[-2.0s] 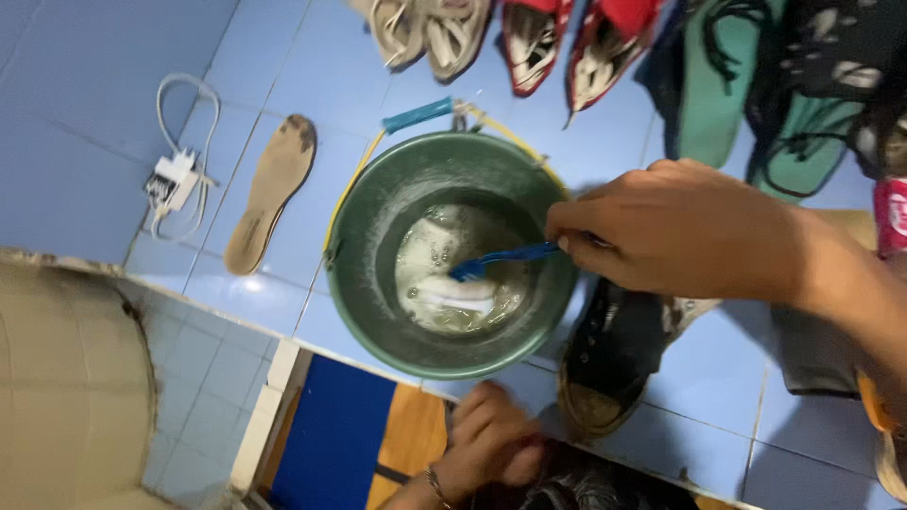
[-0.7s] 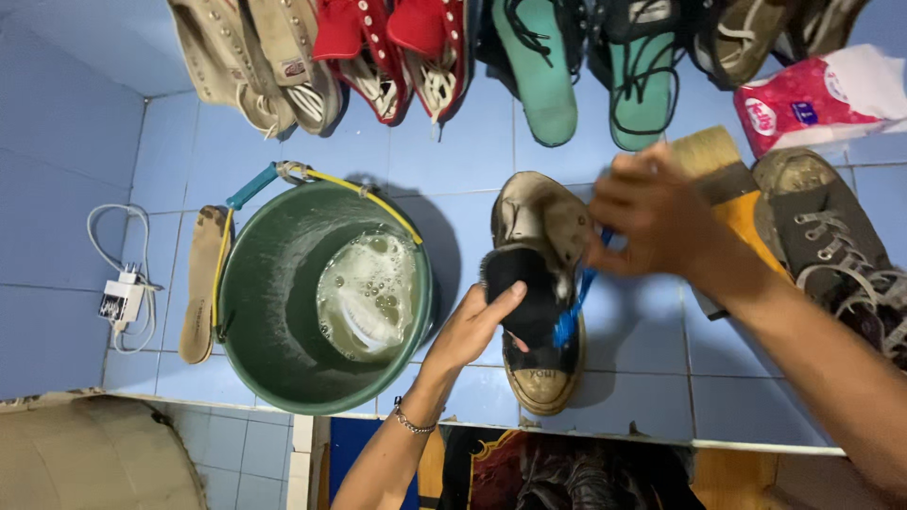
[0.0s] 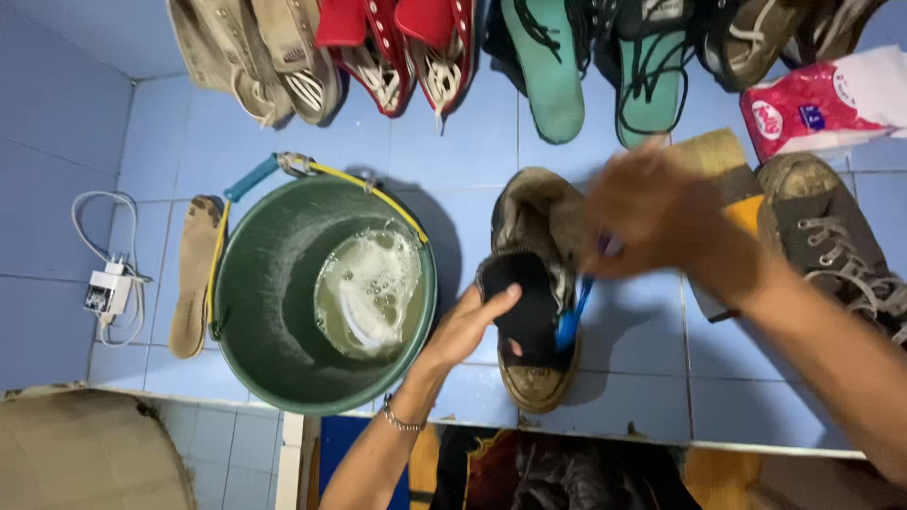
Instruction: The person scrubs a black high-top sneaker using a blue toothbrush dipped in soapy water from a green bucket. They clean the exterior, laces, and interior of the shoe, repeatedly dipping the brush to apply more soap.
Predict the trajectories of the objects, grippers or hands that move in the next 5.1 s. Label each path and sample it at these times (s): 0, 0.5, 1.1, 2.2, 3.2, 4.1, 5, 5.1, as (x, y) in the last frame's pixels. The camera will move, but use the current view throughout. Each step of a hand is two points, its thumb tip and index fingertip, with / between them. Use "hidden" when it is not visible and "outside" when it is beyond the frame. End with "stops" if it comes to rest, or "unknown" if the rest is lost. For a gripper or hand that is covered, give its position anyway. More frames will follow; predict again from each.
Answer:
blue toothbrush: (581, 299) (551, 324) (552, 313) (578, 286) (572, 279) (567, 302) (625, 256) (593, 296)
black high-top sneaker without laces: (536, 290) (528, 297) (534, 274) (528, 271) (520, 290) (526, 301) (529, 314) (524, 314)
left hand: (524, 295)/(535, 300) (536, 286)/(532, 296) (520, 262)/(526, 279) (524, 279)/(505, 313) (508, 294)/(506, 321) (529, 309)/(530, 303) (507, 316)/(522, 307) (498, 308)/(514, 299)
right hand: (577, 236)/(610, 227) (538, 275)/(562, 246) (567, 260)/(600, 258) (618, 234)/(650, 263) (606, 249)/(622, 271) (608, 237)/(629, 259) (670, 220)/(682, 261) (643, 244)/(661, 279)

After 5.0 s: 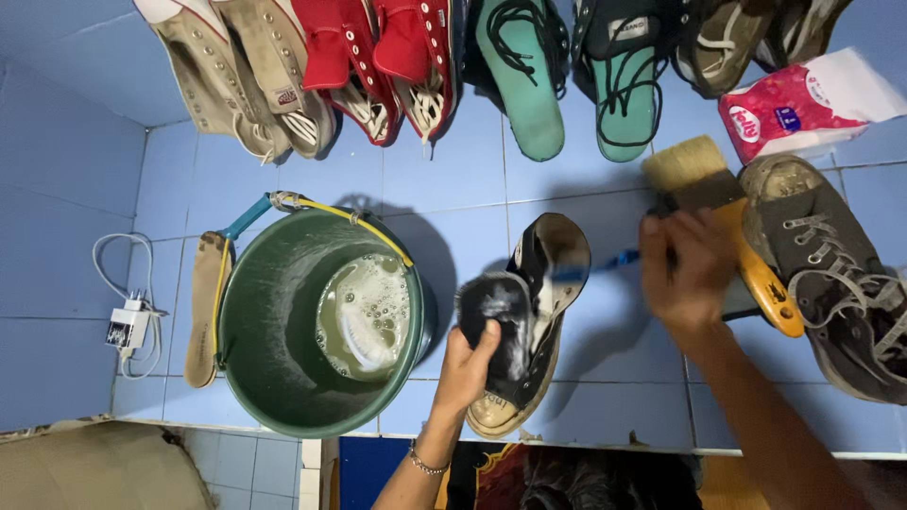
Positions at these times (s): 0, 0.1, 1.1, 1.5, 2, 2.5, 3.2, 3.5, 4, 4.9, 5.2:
blue toothbrush: (602, 265) (573, 306) (551, 348) (584, 330) (631, 277) (619, 256) (594, 352) (577, 336) (612, 289) (616, 279) (617, 271)
black high-top sneaker without laces: (520, 326) (516, 326) (528, 319) (530, 313) (544, 347) (547, 350) (535, 341) (537, 336) (527, 332) stops
left hand: (494, 329)/(511, 320) (486, 323)/(503, 312) (503, 320)/(525, 312) (533, 357)/(531, 339) (577, 397)/(589, 371) (562, 348)/(567, 351) (541, 332)/(548, 324) (536, 317)/(550, 305) (516, 319)/(528, 305) (506, 319)/(519, 309) (508, 320)/(523, 311)
right hand: (641, 228)/(659, 267) (617, 253)/(638, 287) (586, 299)/(613, 319) (536, 402)/(583, 373) (600, 370)/(620, 336) (610, 336)/(636, 320) (642, 413)/(638, 385) (642, 402)/(628, 379) (650, 301)/(665, 299) (649, 280)/(664, 276) (653, 264)/(663, 254)

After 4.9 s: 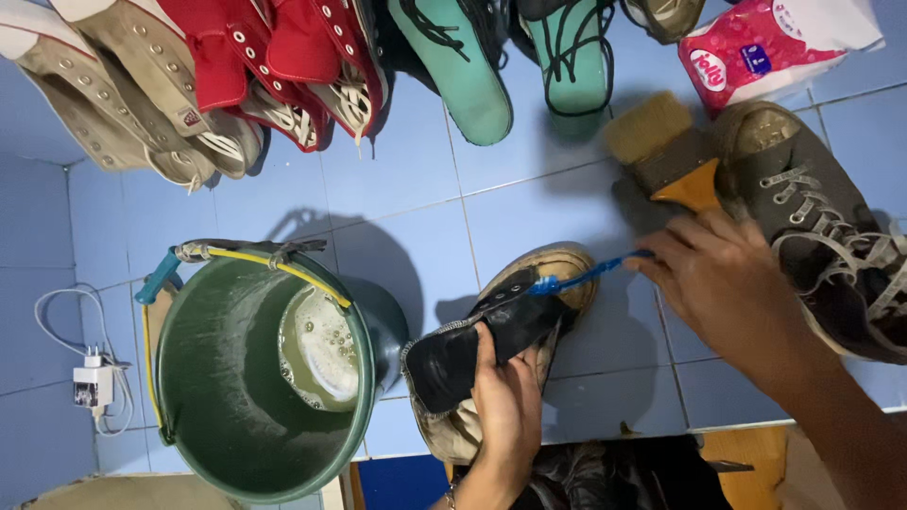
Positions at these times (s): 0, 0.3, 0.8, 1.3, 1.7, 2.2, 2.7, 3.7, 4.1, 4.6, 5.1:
blue toothbrush: (588, 275) (589, 266) (565, 321) (574, 321) (549, 358) (564, 313) (533, 350) (599, 320) (539, 336) (512, 311) (515, 310)
black high-top sneaker without laces: (493, 341) (495, 343) (496, 350) (495, 347) (495, 342) (496, 339) (501, 340) (493, 298) (488, 303) (482, 305) (490, 307)
left hand: (474, 337)/(490, 317) (477, 337)/(496, 317) (478, 341)/(501, 317) (477, 337)/(507, 314) (476, 330)/(509, 321) (475, 329)/(504, 303) (475, 326)/(512, 316) (537, 338)/(499, 312) (504, 300)/(482, 320) (500, 287)/(498, 316) (501, 270)/(504, 309)
right hand: (623, 274)/(640, 265) (626, 257)/(636, 239) (603, 374)/(618, 355) (620, 409)/(615, 382) (593, 417)/(607, 394) (607, 396)/(612, 375) (581, 405)/(596, 388) (617, 278)/(649, 269) (556, 265)/(582, 279) (534, 253)/(569, 262) (508, 259)/(544, 250)

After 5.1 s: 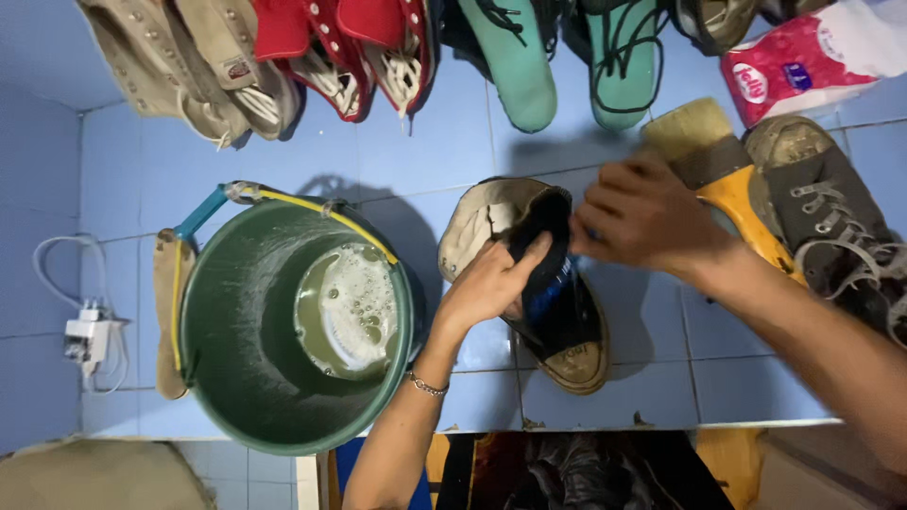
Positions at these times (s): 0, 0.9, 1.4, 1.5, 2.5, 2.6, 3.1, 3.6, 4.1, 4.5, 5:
blue toothbrush: (558, 283) (581, 312) (580, 279) (573, 324) (575, 284) (565, 315) (610, 360) (573, 346) (583, 338) (590, 324) (600, 352)
left hand: (547, 244)/(539, 286) (547, 246)/(538, 276) (542, 262)/(531, 277) (544, 259)/(533, 274) (556, 257)/(535, 311) (560, 255)/(530, 322) (555, 270)/(516, 297) (552, 286)/(495, 309) (546, 284)/(490, 302) (543, 282)/(488, 299) (544, 286)/(493, 317)
right hand: (557, 232)/(592, 227) (595, 258)/(628, 258) (595, 250)/(616, 255) (595, 252)/(618, 260) (599, 252)/(624, 267) (598, 269)/(626, 284) (650, 408)/(669, 398) (623, 393)/(640, 378) (630, 367)/(643, 344) (639, 354)/(666, 342) (646, 395)/(656, 372)

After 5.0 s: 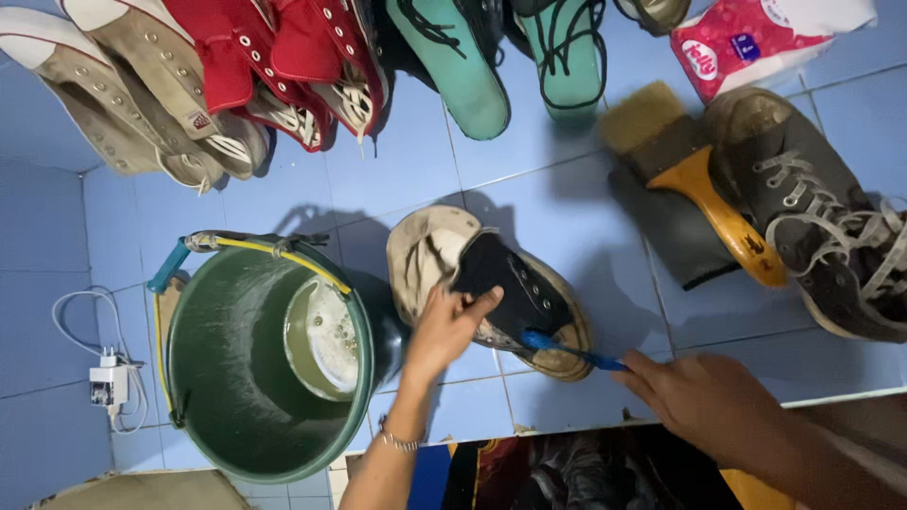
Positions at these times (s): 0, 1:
blue toothbrush: (575, 353) (588, 325)
black high-top sneaker without laces: (490, 289) (500, 310)
left hand: (504, 295)/(456, 332) (505, 308)/(520, 328)
right hand: (624, 392)/(633, 367) (633, 373)/(648, 362)

